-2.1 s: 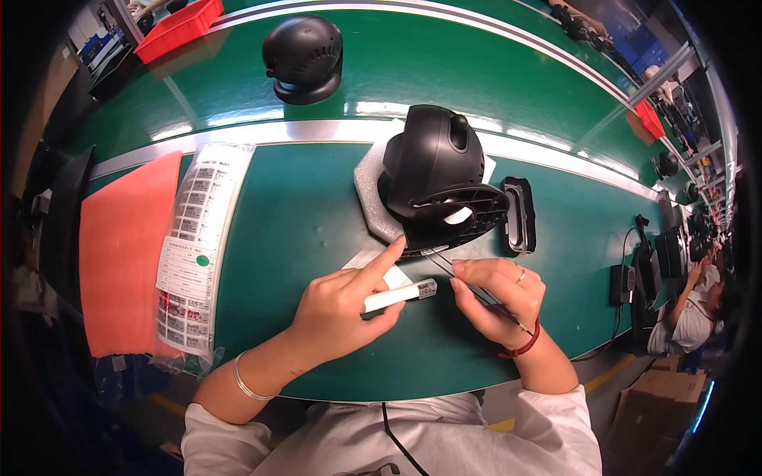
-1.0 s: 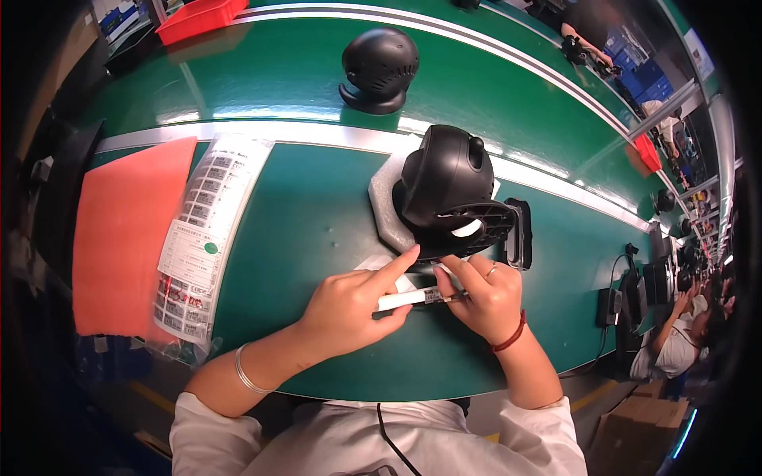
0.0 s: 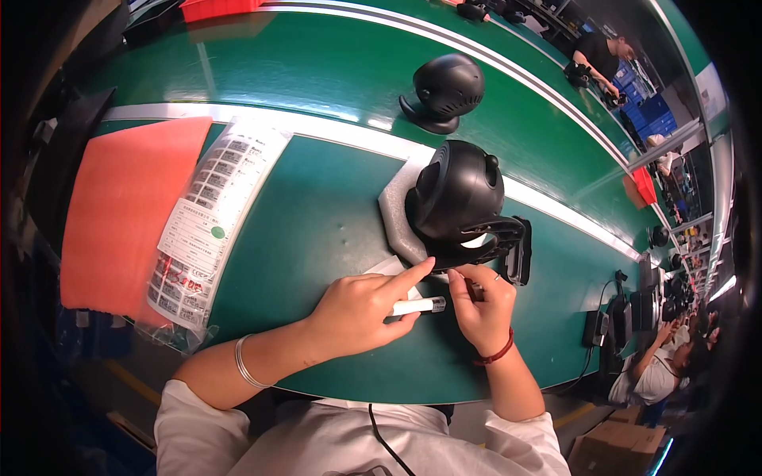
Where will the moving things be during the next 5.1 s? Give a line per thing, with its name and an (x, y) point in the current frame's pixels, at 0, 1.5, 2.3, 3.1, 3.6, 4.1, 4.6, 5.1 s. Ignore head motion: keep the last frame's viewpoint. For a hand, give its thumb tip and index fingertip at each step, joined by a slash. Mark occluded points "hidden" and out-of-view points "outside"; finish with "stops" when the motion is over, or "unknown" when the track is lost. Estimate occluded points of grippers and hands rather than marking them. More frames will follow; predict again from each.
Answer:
black round device with stand: (462, 202) (462, 202) (603, 268) (602, 256) stops
black round device with stand: (444, 92) (444, 92) (444, 92) (554, 138) (461, 208) stops
black tweezers: (467, 286) hidden (568, 269) hidden hidden (541, 327) (512, 319) (488, 314)
small sheet of labels: hidden (409, 297) (414, 305) (415, 310) (417, 318) (416, 306) (401, 298) (390, 297)
right hand: (450, 275)/(455, 271) (533, 239)/(543, 231) (572, 280)/(579, 286) (526, 164)/(528, 161) (484, 246)/(500, 223) (570, 318)/(519, 309) (481, 325)/(490, 302) (488, 329)/(498, 320)

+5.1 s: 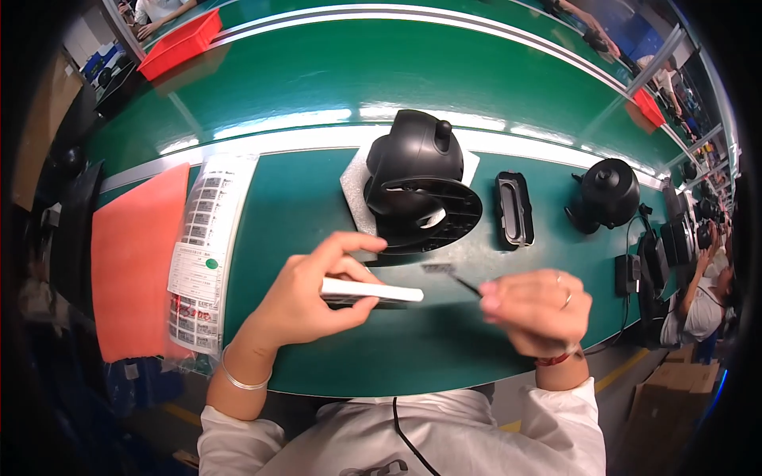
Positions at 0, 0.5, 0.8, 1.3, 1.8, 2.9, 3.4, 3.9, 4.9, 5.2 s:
black round device with stand: (606, 194) (606, 194) (606, 194) (606, 194) (606, 194) (606, 194) (606, 194) (610, 186) (415, 225) (413, 224)
black round device with stand: (419, 180) (419, 180) (419, 180) (419, 180) (419, 180) (431, 64) (454, 53) stops
black tweezers: (476, 290) (456, 295) (458, 294) (455, 293) (451, 272) hidden hidden hidden (486, 327) (516, 339)
small sheet of labels: (371, 290) (361, 283) (361, 283) (363, 282) (367, 284) (388, 283) (388, 288) (390, 294) (378, 331) (378, 335)
left hand: (371, 301)/(380, 248) (365, 291)/(371, 244) (366, 290)/(371, 245) (367, 290)/(371, 245) (371, 293)/(375, 248) (393, 297)/(392, 226) (391, 303)/(395, 237) (394, 308)/(403, 249) (393, 268)/(375, 274) (393, 272)/(376, 277)
right hand: (483, 306)/(486, 296) (450, 296)/(440, 282) (448, 287)/(438, 276) (444, 288)/(435, 277) (447, 272)/(446, 262) (443, 116)/(461, 109) (483, 136)/(476, 121) (596, 218)/(594, 218) (458, 288)/(468, 292) (508, 320)/(472, 310)

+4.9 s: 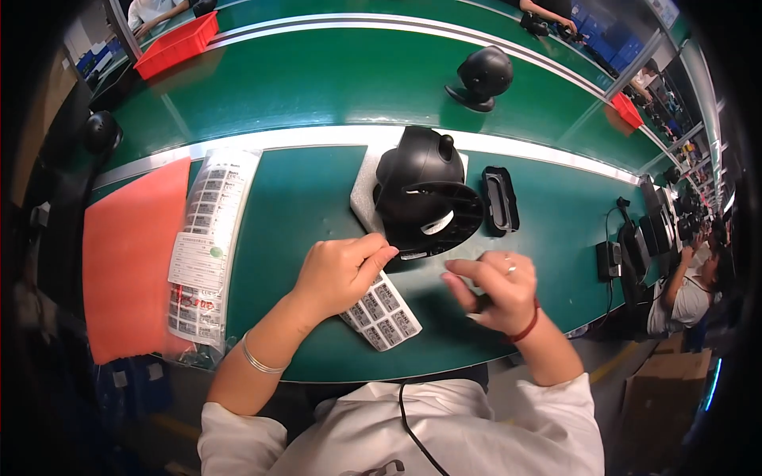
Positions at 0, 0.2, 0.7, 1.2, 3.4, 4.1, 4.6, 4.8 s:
black tweezers: (482, 297) (511, 304) (487, 284) (483, 286) (471, 265) (472, 264) (472, 263) (489, 253)
right hand: (454, 263)/(464, 266) (503, 285)/(468, 282) (446, 296)/(442, 279) (448, 302)/(444, 270) (447, 273)/(444, 259) unknown

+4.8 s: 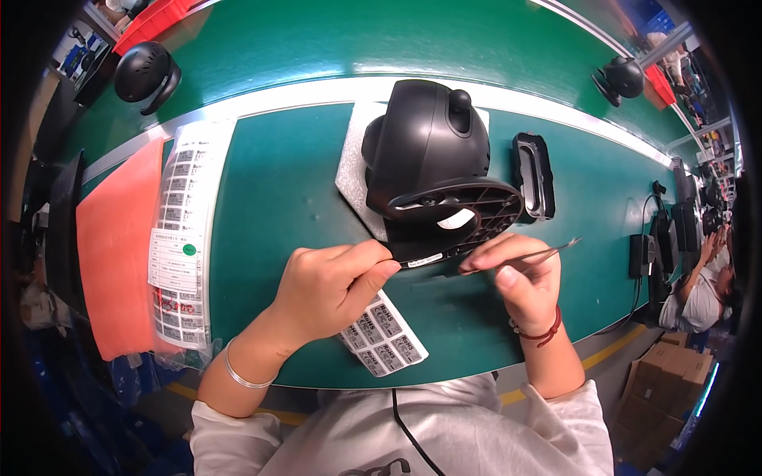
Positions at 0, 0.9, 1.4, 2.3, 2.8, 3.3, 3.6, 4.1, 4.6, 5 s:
black round device with stand: (435, 168) (431, 174) (436, 149) (408, 237) (428, 234) (456, 224) (451, 222) (458, 235) (460, 235) (465, 236)
black tweezers: (518, 258) (496, 196) (513, 236) (538, 132) (628, 235) (604, 329) (594, 292) (568, 347) (506, 383) (474, 388)
small sheet of labels: (382, 336) (384, 323) (383, 315) (340, 395) (347, 371) (358, 348) (364, 336) (370, 350) (372, 329) (373, 327)
left hand: (394, 265)/(382, 267) (407, 267)/(397, 252) (386, 251)/(394, 234) (353, 328)/(344, 328) (331, 295)/(330, 300) (345, 275)/(335, 282) (360, 274)/(349, 270) (346, 275)/(343, 272) (331, 244)/(331, 248) (350, 242)/(356, 218)
right hand: (490, 274)/(479, 273) (464, 223)/(474, 194) (475, 251)/(493, 229) (498, 194)/(486, 194) (506, 278)/(518, 256) (483, 319)/(498, 307) (480, 294)/(495, 289) (469, 318)/(481, 314) (432, 319)/(449, 332) (428, 318)/(456, 320)

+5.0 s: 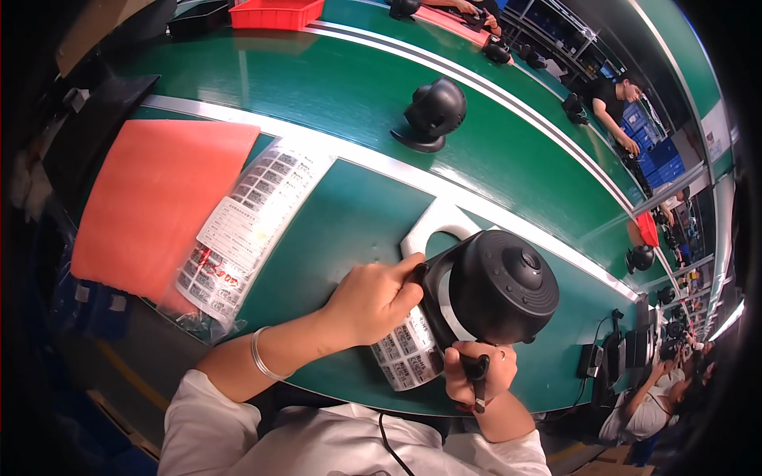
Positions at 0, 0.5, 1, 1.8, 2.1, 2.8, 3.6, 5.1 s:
black round device with stand: (492, 295) (494, 300) (490, 303) (492, 294) (491, 298) (497, 300) (493, 294) (606, 310)
black tweezers: (479, 393) (471, 401) (477, 406) (490, 399) (495, 396) (497, 400) (492, 378) (556, 323)
left hand: (415, 282)/(418, 270) (411, 294)/(422, 266) (412, 296)/(422, 272) (425, 284)/(427, 276) (421, 287)/(425, 273) (423, 292)/(434, 272) (423, 288)/(420, 263) (412, 304)/(429, 272)
right hand: (447, 349)/(486, 334) (441, 356)/(450, 354) (437, 362)/(450, 361) (460, 346)/(474, 346) (446, 352)/(458, 351) (457, 360)/(466, 350) (454, 340)/(469, 340) (553, 318)/(561, 316)

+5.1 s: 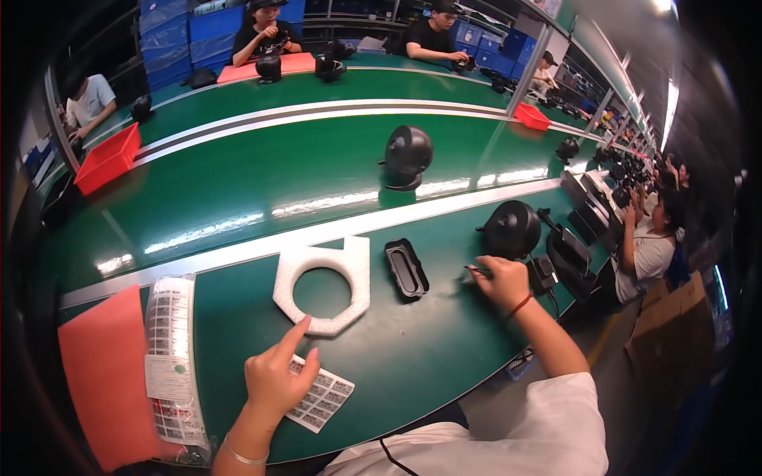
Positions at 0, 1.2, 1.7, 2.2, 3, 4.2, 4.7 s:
black round device with stand: (406, 157) (337, 260) (320, 296) stops
black tweezers: (479, 271) hidden (381, 387) (409, 377) (408, 358) (420, 383) (402, 382)
small sheet of labels: (317, 395) (345, 421) (326, 397) (340, 376) (350, 370) (364, 375) (329, 397)
left hand: (312, 354)/(307, 322) (364, 388)/(345, 384) (277, 354)/(294, 361) (332, 386)/(327, 375) (333, 377)/(328, 360) (354, 383)/(331, 341) (325, 395)/(313, 345)
right hand: (473, 269)/(480, 262) (370, 294)/(373, 270) (352, 406)/(342, 373) (365, 376)/(362, 349) (370, 369)/(366, 354) (392, 388)/(389, 375) (397, 380)/(383, 374)

